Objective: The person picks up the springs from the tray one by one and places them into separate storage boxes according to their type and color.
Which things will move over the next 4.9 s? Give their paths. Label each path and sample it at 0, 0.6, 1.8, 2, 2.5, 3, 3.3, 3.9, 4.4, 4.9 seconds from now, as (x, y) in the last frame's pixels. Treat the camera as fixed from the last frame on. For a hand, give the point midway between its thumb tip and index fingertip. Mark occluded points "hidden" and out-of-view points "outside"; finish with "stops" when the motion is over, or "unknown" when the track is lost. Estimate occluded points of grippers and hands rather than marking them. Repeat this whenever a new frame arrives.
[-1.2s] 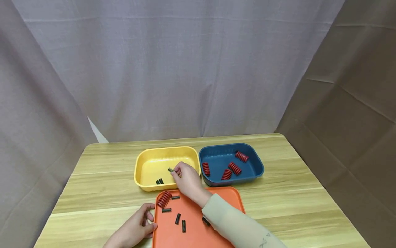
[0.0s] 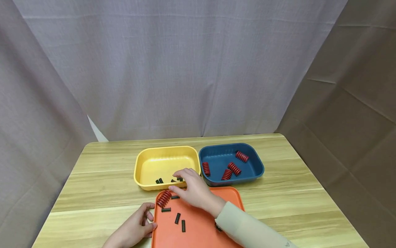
small black spring: (183, 226) (183, 226) (183, 225) (184, 225) (185, 222) (186, 219) (186, 211) (184, 198) (181, 188) (178, 180)
right hand: (178, 180) (185, 211) (188, 224) (189, 224) (190, 224) (191, 220) (192, 213) (190, 199) (186, 189) (184, 180)

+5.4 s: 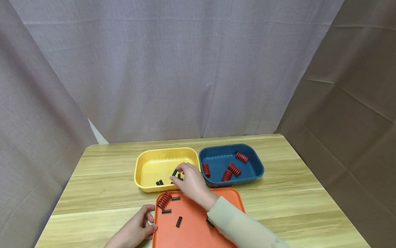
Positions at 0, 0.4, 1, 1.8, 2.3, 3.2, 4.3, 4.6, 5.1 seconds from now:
small black spring: (179, 222) (179, 222) (179, 222) (179, 222) (179, 222) (179, 221) (180, 218) (180, 209) (177, 192)
right hand: (180, 174) (179, 172) (179, 171) (181, 186) (183, 207) (184, 222) (184, 220) (185, 211) (181, 191)

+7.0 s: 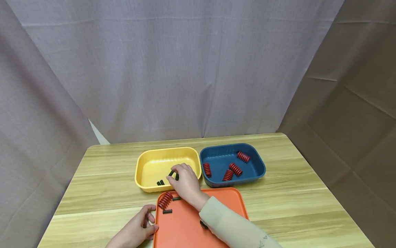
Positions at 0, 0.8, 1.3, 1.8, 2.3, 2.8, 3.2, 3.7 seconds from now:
small black spring: (171, 173) (165, 182) stops
large red spring: (165, 200) (165, 200) (165, 200) (166, 200) (166, 200) (168, 202) (175, 199) (202, 178)
right hand: (176, 173) (174, 181) (173, 196) (173, 202) (173, 201) (177, 204) (183, 200) (209, 179)

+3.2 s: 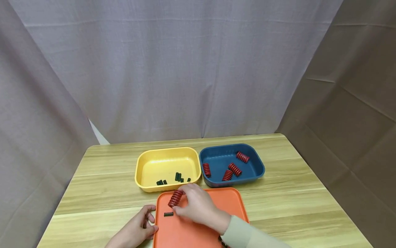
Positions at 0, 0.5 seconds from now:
large red spring: (175, 198) (202, 178)
right hand: (183, 200) (208, 178)

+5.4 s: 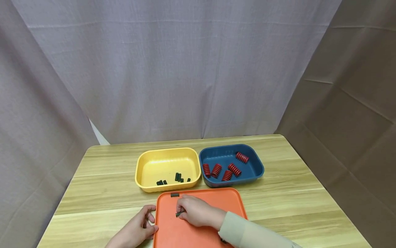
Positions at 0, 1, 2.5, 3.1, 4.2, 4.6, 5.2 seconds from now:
small black spring: (179, 214) (178, 199) (171, 169) (169, 168) (169, 182) stops
right hand: (186, 214) (184, 199) (178, 170) (176, 169) (178, 191) (182, 201) (178, 201)

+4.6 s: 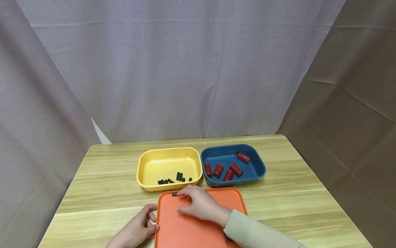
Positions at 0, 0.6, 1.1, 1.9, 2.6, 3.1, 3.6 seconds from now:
small black spring: (176, 194) (176, 196) (182, 205) (183, 207) (179, 207) (175, 182) (180, 165)
right hand: (184, 201) (180, 201) (186, 207) (189, 209) (184, 209) (180, 184) (185, 163)

